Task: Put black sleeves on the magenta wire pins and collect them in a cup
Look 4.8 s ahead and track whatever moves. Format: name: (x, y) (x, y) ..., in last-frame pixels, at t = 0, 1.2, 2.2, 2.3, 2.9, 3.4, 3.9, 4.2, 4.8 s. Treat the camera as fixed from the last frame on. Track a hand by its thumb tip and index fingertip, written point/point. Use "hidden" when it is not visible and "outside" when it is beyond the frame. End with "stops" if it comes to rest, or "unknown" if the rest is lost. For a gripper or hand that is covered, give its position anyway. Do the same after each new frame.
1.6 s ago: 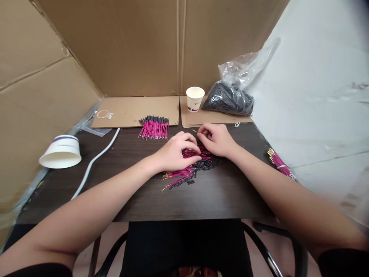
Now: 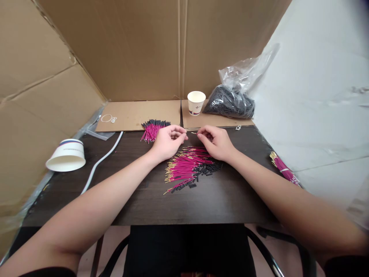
magenta wire pin: (196, 133) (193, 138) (193, 140) (194, 139) (194, 134) (196, 133) (172, 124) (168, 128) hidden
left hand: (186, 135)/(186, 134) (190, 139)/(192, 139) (191, 141)/(193, 140) (191, 142)/(193, 138) (191, 143)/(193, 139) (196, 146)/(195, 145) (174, 132)/(171, 138) (166, 132)/(165, 137) (172, 134)/(170, 136)
right hand: (199, 135)/(198, 138) (197, 139)/(196, 142) (197, 141)/(196, 143) (197, 140)/(196, 142) (194, 137)/(193, 137) (193, 137)/(194, 136) (196, 137)/(195, 137) (196, 145)/(197, 147) (195, 149)/(195, 151)

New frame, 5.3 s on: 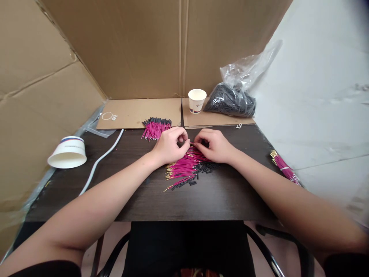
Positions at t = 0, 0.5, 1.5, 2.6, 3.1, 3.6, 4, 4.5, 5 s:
magenta wire pin: (192, 143) (192, 144) (194, 143) (194, 135) (194, 134) (194, 137) stops
left hand: (187, 141)/(184, 143) (189, 146)/(187, 148) (189, 148)/(189, 151) (186, 134)/(187, 137) (187, 134)/(188, 136) (188, 136)/(189, 138) (190, 137)/(191, 138) stops
right hand: (196, 144)/(196, 147) (197, 143)/(195, 146) (199, 144)/(197, 146) (200, 136)/(200, 138) stops

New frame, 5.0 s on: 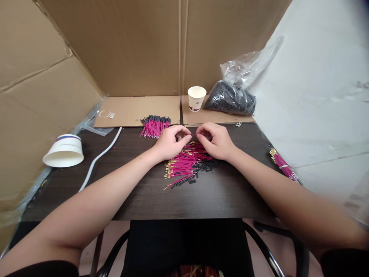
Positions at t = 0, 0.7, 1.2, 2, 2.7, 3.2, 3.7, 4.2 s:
magenta wire pin: (194, 136) (196, 129) (193, 138) (203, 123) (200, 128) (199, 127) (199, 129) (198, 130)
left hand: (190, 138)/(190, 136) (188, 141)/(188, 132) (193, 139)/(192, 139) (198, 148)/(202, 138) (201, 155)/(203, 142) (201, 153)/(202, 153) (189, 143)/(193, 143) (189, 142)/(189, 143)
right hand: (198, 136)/(199, 139) (197, 132)/(197, 135) (196, 140)/(196, 142) (206, 124)/(205, 128) (203, 129)/(203, 132) (203, 130)/(202, 133) stops

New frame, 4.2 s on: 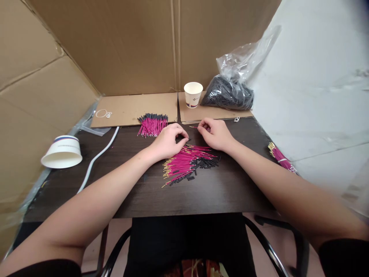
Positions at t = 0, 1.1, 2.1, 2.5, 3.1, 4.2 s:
magenta wire pin: (195, 127) (194, 134) (192, 134) (192, 133) (192, 133) (196, 126)
left hand: (187, 139)/(187, 140) (183, 135)/(184, 136) (185, 135)/(187, 135) (186, 133)/(186, 133) (187, 134)/(187, 133) (192, 135)/(192, 136)
right hand: (199, 128)/(199, 131) (201, 133)/(200, 136) (197, 134)/(198, 138) (195, 135)/(198, 136) (195, 134)/(197, 137) (191, 126)/(196, 129)

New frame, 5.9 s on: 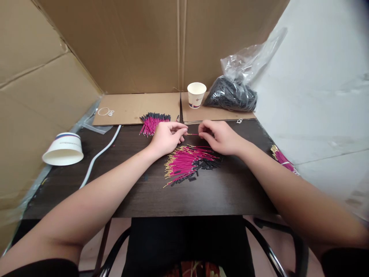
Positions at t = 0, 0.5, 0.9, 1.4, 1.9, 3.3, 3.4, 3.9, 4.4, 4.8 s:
magenta wire pin: (194, 135) (195, 128) (195, 130) (195, 132) (196, 124) (195, 128) (195, 128) (196, 127) (171, 122) hidden
left hand: (186, 130)/(189, 129) (185, 129)/(187, 129) (187, 130)/(189, 130) (189, 133)/(190, 132) (188, 137)/(188, 130) (172, 127)/(170, 131) (171, 127)/(169, 132) (196, 136)/(196, 138) (173, 129)/(169, 136) (172, 128)/(152, 117)
right hand: (201, 134)/(200, 137) (202, 128)/(199, 131) (202, 130)/(199, 133) (200, 132)/(198, 135) (200, 125)/(198, 127) (194, 132)/(195, 135) (194, 132)/(196, 135) (192, 129)/(195, 131) (192, 134)/(193, 133) (191, 136)/(193, 136)

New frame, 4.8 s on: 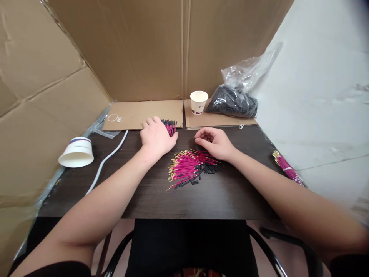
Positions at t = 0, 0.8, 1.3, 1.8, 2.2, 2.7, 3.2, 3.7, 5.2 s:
bunch of black-sleeved magenta wires: (168, 127) (163, 127) (166, 126) (169, 125) (173, 123) (185, 123) (190, 125) (191, 125) (187, 127)
left hand: (175, 133)/(157, 123) (174, 132)/(150, 126) (171, 130)/(156, 128) (168, 132)/(161, 131) (174, 129)/(171, 130) (191, 122)/(193, 130) (198, 124)/(198, 133) (199, 126)/(205, 132) (196, 127)/(197, 135)
right hand: (194, 141)/(196, 140) (193, 143)/(195, 143) (193, 144)/(194, 144) (193, 145)/(194, 145) (192, 140)/(191, 140) (189, 142)/(186, 139) (186, 138)/(191, 144) (189, 138)/(189, 142) (195, 131)/(199, 136)

